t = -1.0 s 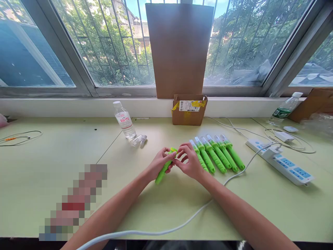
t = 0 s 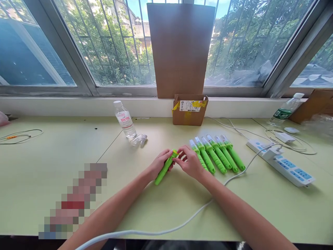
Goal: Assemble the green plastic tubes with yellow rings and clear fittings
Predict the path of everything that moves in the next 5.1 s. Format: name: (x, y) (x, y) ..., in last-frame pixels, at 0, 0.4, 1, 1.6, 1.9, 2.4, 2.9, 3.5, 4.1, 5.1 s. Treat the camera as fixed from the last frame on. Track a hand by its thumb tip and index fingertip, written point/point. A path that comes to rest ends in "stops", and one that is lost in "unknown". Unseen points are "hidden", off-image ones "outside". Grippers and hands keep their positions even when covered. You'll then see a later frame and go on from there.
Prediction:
green plastic tube with yellow ring: (165, 167) (165, 169) (163, 168) (169, 156) (170, 156) (170, 158) (169, 161) (167, 165) stops
left hand: (174, 151)/(173, 157) (174, 151)/(175, 164) (172, 151)/(174, 164) (176, 156)/(169, 161) (176, 154)/(170, 162) (177, 153)/(174, 162) (176, 152)/(175, 162) (176, 152)/(177, 162) (174, 151)/(175, 163) (171, 150)/(175, 165)

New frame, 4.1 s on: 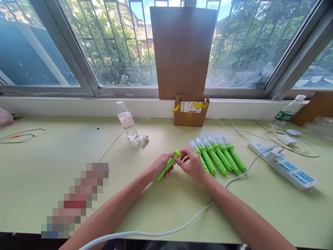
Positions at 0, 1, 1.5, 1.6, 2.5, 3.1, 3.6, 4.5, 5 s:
green plastic tube with yellow ring: (168, 166) (166, 166) (166, 167) (166, 166) (167, 167) (171, 155) stops
left hand: (175, 152)/(176, 164) (172, 150)/(176, 166) (179, 157)/(174, 159) (179, 158)/(175, 160) (175, 152)/(175, 164) (177, 156)/(172, 160) (176, 157)/(172, 160) (176, 157)/(172, 157) (179, 155)/(173, 158)

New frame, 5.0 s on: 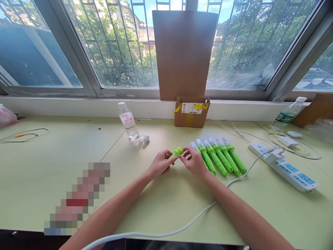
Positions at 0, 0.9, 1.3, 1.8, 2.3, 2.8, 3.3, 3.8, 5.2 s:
green plastic tube with yellow ring: (173, 156) (168, 163) (173, 156) (173, 156) (173, 156) (173, 155) (169, 162) (169, 162) (171, 159)

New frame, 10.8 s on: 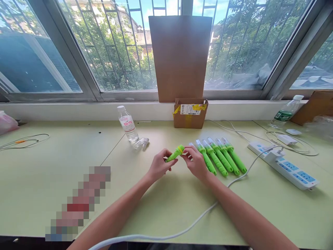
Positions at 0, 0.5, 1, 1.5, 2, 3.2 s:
green plastic tube with yellow ring: (174, 156) (174, 155) (173, 158) (170, 161) (170, 163) (172, 161)
left hand: (179, 160)/(172, 159) (178, 158)/(173, 159) (178, 157)/(175, 160) (175, 154)/(173, 160) stops

